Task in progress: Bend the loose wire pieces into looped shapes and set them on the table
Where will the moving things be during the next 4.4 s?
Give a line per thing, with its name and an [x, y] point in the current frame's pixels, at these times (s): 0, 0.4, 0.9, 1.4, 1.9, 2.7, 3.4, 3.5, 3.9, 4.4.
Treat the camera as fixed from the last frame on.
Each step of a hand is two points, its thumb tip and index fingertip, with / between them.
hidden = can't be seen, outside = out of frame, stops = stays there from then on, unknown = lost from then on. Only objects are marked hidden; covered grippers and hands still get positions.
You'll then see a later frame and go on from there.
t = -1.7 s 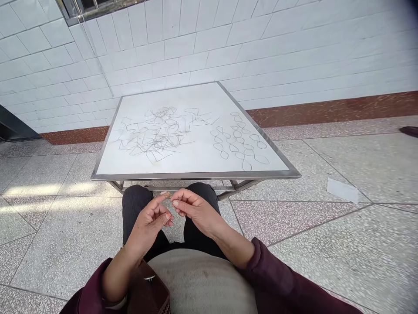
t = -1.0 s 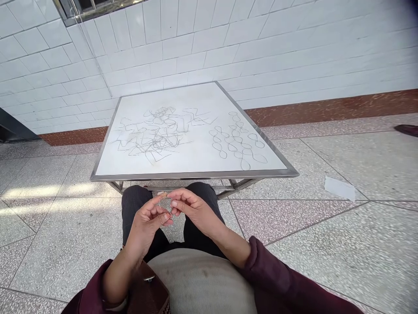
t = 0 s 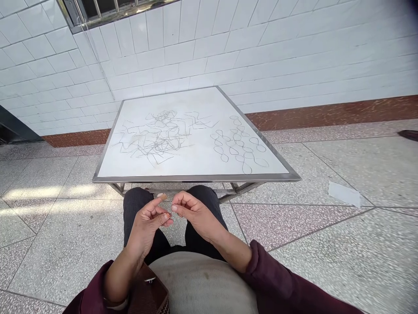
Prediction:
thin metal wire piece: [168, 209] [168, 209] [168, 213] [167, 215] [170, 216] [176, 224] [179, 227] [179, 227] [174, 219] [173, 219]
left hand: [170, 213]/[166, 197] [168, 212]/[161, 193] [170, 213]/[164, 195] [169, 214]/[162, 196] [169, 215]/[160, 194] [177, 220]/[166, 197] [178, 219]/[167, 197] [177, 220]/[167, 198] [176, 218]/[167, 197] [173, 214]/[165, 198]
right hand: [171, 205]/[175, 208] [173, 208]/[168, 202] [172, 213]/[168, 215] [171, 213]/[171, 218] [172, 211]/[168, 201] [176, 207]/[167, 210] [175, 205]/[170, 212] [176, 205]/[171, 213] [174, 205]/[171, 206] [170, 206]/[174, 208]

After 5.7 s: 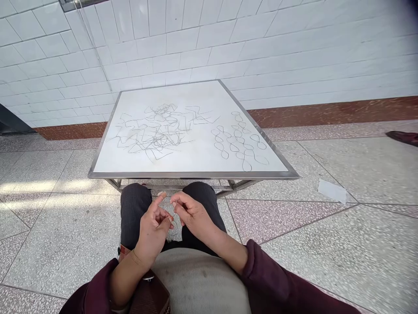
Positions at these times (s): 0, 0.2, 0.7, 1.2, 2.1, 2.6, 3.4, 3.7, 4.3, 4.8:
thin metal wire piece: [174, 218] [173, 215] [173, 211] [173, 210] [167, 208] [178, 191] [226, 168] [228, 167] [224, 165] [224, 165]
left hand: [172, 217]/[165, 195] [172, 215]/[164, 195] [171, 210]/[163, 194] [172, 209]/[164, 194] [168, 202]/[159, 191] [173, 186]/[168, 178] [174, 194]/[171, 190] [173, 195]/[170, 190] [162, 192]/[159, 187] [149, 191]/[147, 186]
right hand: [173, 204]/[171, 206] [174, 201]/[170, 205] [175, 200]/[173, 202] [174, 200]/[172, 201] [169, 208]/[170, 206] [181, 193]/[181, 195] [232, 172]/[230, 173] [234, 169]/[231, 170] [253, 161]/[247, 160] [172, 173]/[167, 173]

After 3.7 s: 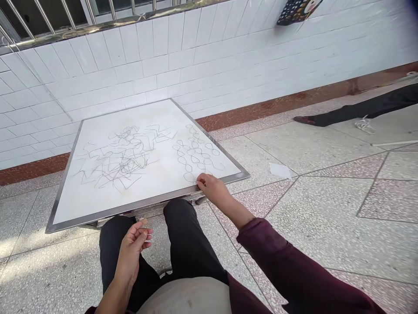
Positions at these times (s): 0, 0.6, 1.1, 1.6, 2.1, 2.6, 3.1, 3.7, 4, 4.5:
thin metal wire piece: hidden hidden hidden [128, 187] [129, 186] [135, 186] [126, 212] [114, 239] [115, 239] [122, 243]
left hand: [147, 229]/[145, 221] [135, 228]/[134, 220] [120, 231]/[120, 223] [122, 239]/[123, 229] [121, 241]/[123, 232] [121, 241]/[122, 232] [88, 234]/[97, 227] [98, 248]/[99, 231] [108, 250]/[109, 232] [116, 255]/[119, 231]
right hand: [199, 181]/[197, 183] [208, 175]/[204, 174] [142, 203]/[137, 203] [134, 190]/[133, 190] [131, 187]/[132, 188] [139, 188]/[137, 188] [134, 219]/[132, 224] [132, 235]/[128, 240] [127, 237]/[118, 233] [134, 234]/[129, 241]

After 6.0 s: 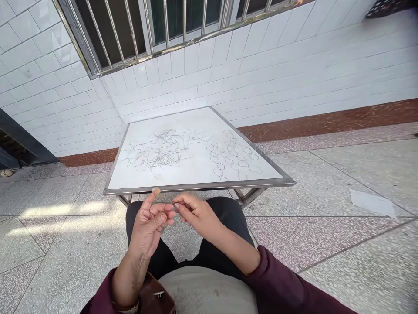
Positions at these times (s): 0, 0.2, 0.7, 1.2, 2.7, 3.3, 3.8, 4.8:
left hand: [167, 213]/[158, 190] [166, 210]/[150, 188] [167, 208]/[147, 188] [166, 214]/[167, 198] [163, 203]/[158, 185] [164, 205]/[164, 188] [167, 206]/[169, 191] [165, 206]/[157, 193]
right hand: [175, 204]/[173, 208] [172, 205]/[170, 207] [170, 216]/[169, 221] [171, 214]/[176, 223] [172, 203]/[173, 216] [174, 204]/[174, 213] [176, 201]/[177, 213] [173, 206]/[175, 202]

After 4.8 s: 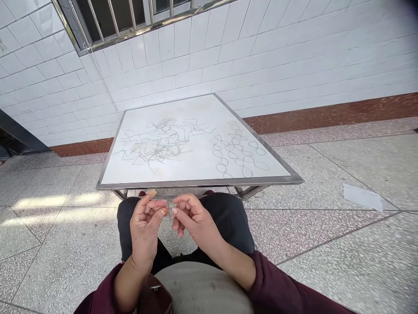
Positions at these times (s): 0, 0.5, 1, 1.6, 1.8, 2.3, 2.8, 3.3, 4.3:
thin metal wire piece: [169, 209] [171, 210] [168, 211] [169, 214] [169, 214] [170, 215] [166, 215] [164, 214] [161, 210]
right hand: [171, 208]/[174, 203] [177, 205]/[169, 198] [177, 209]/[163, 195] [181, 211]/[165, 208] [181, 212]/[166, 209] [176, 212]/[167, 213] [170, 210]/[170, 217] [169, 213]/[169, 213] [168, 217]/[161, 219]

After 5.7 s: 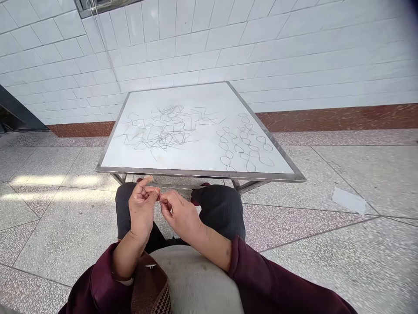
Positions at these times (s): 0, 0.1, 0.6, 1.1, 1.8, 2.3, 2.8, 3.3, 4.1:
thin metal wire piece: [159, 196] [160, 197] [163, 197] [168, 201] [170, 206] [170, 202] [171, 203] [172, 201] [169, 207]
left hand: [159, 188]/[152, 178] [156, 187]/[149, 177] [160, 190]/[154, 179] [168, 198]/[161, 181] [170, 200]/[161, 183] [168, 197]/[166, 186] [173, 205]/[172, 189] [173, 207]/[172, 190] [167, 197]/[163, 182]
right hand: [166, 203]/[161, 204] [167, 202]/[166, 199] [166, 197]/[168, 199] [169, 198]/[167, 196] [171, 200]/[168, 198] [173, 196]/[173, 198] [175, 195]/[177, 199] [176, 194]/[177, 199] [171, 202]/[173, 205]

